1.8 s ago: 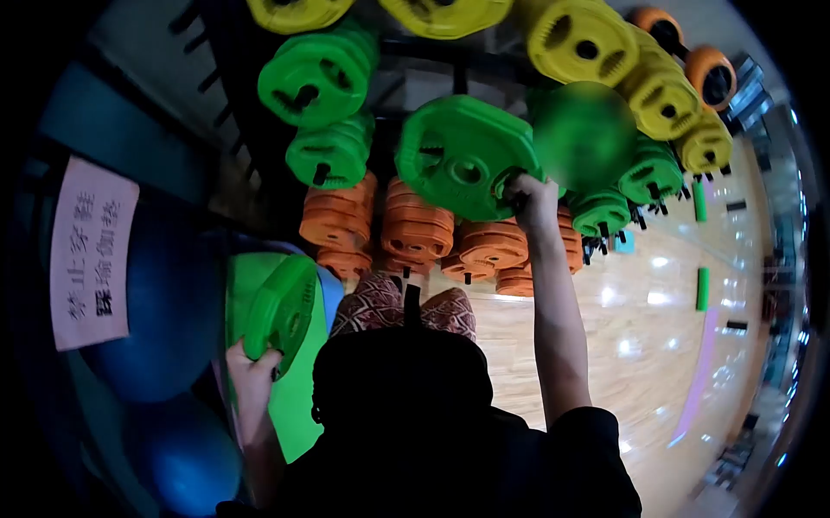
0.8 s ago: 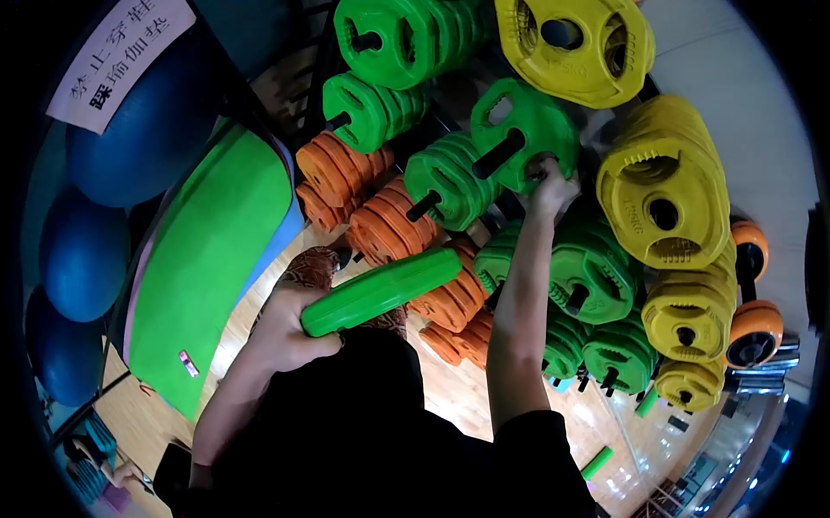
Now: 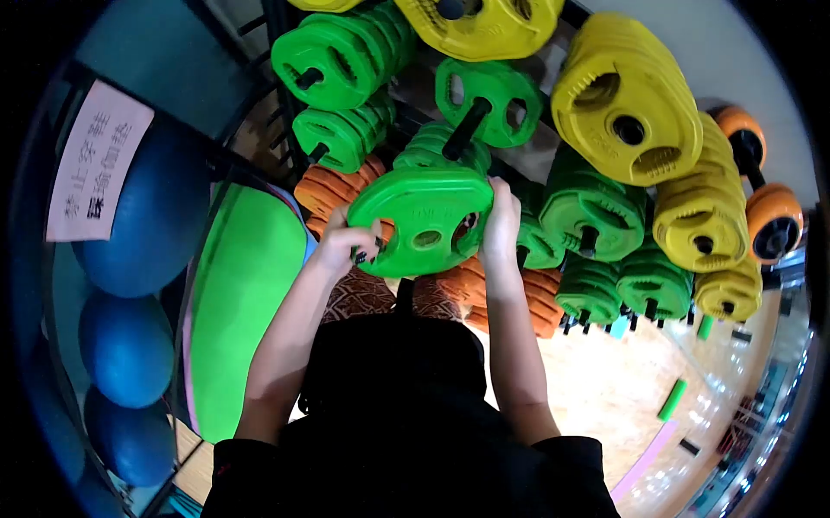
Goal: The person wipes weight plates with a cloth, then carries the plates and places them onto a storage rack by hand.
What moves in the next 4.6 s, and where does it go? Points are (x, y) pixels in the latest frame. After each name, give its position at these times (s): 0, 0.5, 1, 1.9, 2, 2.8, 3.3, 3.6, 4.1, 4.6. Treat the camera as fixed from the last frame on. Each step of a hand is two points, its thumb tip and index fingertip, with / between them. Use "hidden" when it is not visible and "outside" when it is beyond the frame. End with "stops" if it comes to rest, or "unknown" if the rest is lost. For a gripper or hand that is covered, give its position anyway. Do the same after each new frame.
green weight plate: (421, 223) (436, 156) (469, 128) (496, 101) stops
left hand: (370, 242)/(366, 243) (390, 140)/(411, 121) (427, 105)/(421, 96) (294, 247)/(293, 235) (279, 339)/(285, 344) outside outside outside (355, 493)/(357, 486) (369, 374)/(377, 365)
right hand: (495, 178)/(474, 190) (511, 159)/(497, 176) (535, 116)/(529, 117) (502, 288)/(509, 281) (506, 348)/(513, 345) (216, 517)/(222, 517) outside outside outside (366, 406)/(373, 409)

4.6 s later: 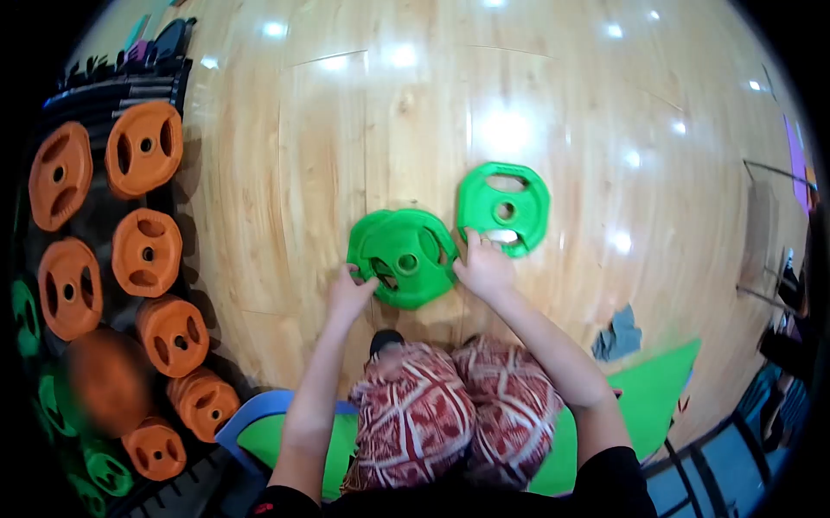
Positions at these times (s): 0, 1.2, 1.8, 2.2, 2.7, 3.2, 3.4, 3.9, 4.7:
green weight plate: (407, 262) (390, 302) outside hidden hidden hidden hidden hidden hidden
left hand: (373, 281)/(351, 267) (344, 329)/(340, 319) unknown
right hand: (458, 258)/(468, 233) (428, 309)/(445, 292) unknown

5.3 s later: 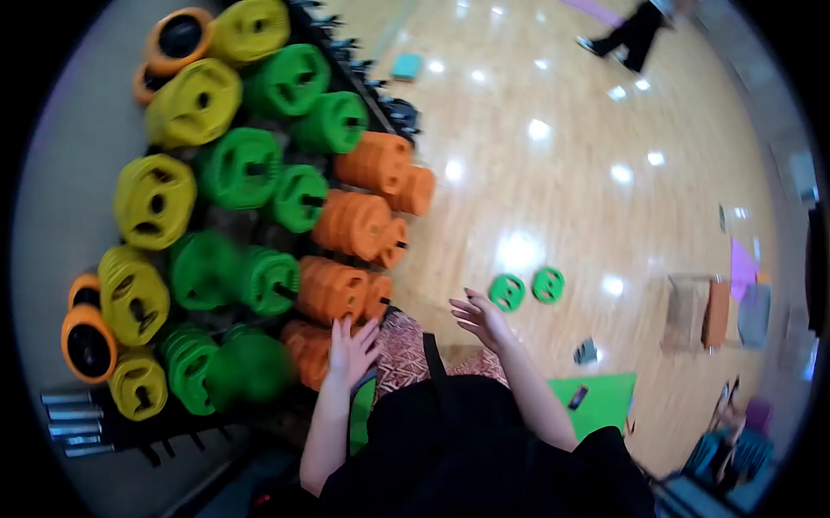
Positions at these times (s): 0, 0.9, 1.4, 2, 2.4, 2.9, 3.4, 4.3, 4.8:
green weight plate: (507, 291) (507, 291) (504, 292) (517, 318) (469, 365) (274, 339) (220, 293) (201, 279) (211, 273)
left hand: (333, 321)/(350, 317) (508, 311)/(507, 316) (496, 303)/(493, 308) (504, 324)/(497, 324) (446, 381)/(435, 377) (243, 367)/(257, 361) (194, 323)/(206, 324) (187, 301)/(220, 289) (196, 303)/(231, 278)
right hand: (474, 299)/(467, 292) (537, 326)/(537, 325) (516, 282)/(518, 281) (531, 316)/(536, 309) (493, 347)/(492, 335) (299, 322)/(290, 296) (233, 277)/(233, 252) (199, 263)/(215, 271) (207, 266)/(232, 245)

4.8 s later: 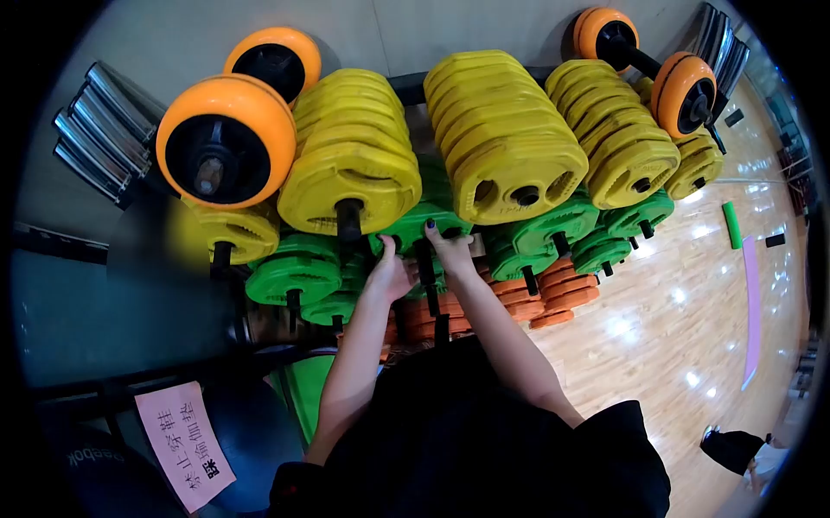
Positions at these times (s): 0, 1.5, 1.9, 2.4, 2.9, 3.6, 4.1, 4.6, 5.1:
green weight plate: (518, 448) (518, 448) (517, 447) (511, 444) (515, 478) (470, 515) (413, 435) (438, 295) (429, 285)
left hand: (377, 232)/(422, 248) (531, 485)/(530, 483) (527, 445)/(533, 441) (520, 439)/(524, 436) (520, 469)/(523, 463) (452, 515)/(439, 501) (379, 428)/(377, 418) (376, 286)/(375, 270) (375, 282)/(371, 272)
right hand: (427, 223)/(454, 225) (505, 508)/(503, 505) (508, 450)/(501, 448) (507, 453)/(499, 453) (516, 490)/(512, 489) (498, 516)/(495, 513) (434, 431)/(437, 420) (463, 307)/(489, 266) (450, 300)/(476, 262)

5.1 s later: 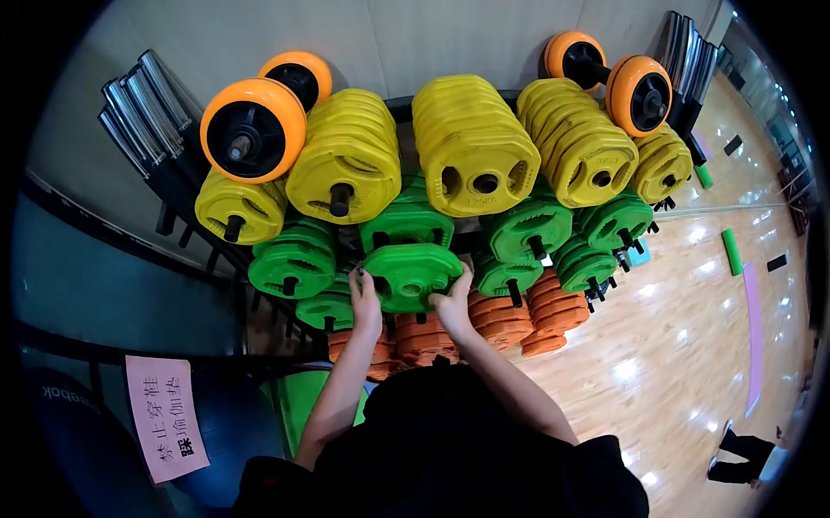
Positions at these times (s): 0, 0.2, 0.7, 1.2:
green weight plate: (411, 278) (410, 268) (407, 238) (407, 239)
left hand: (361, 270)/(361, 266) (363, 258)/(356, 253) (393, 246)/(345, 237) (394, 254)/(358, 232)
right hand: (430, 293)/(456, 260) (427, 283)/(453, 249) (420, 249)/(465, 221) (428, 259)/(458, 232)

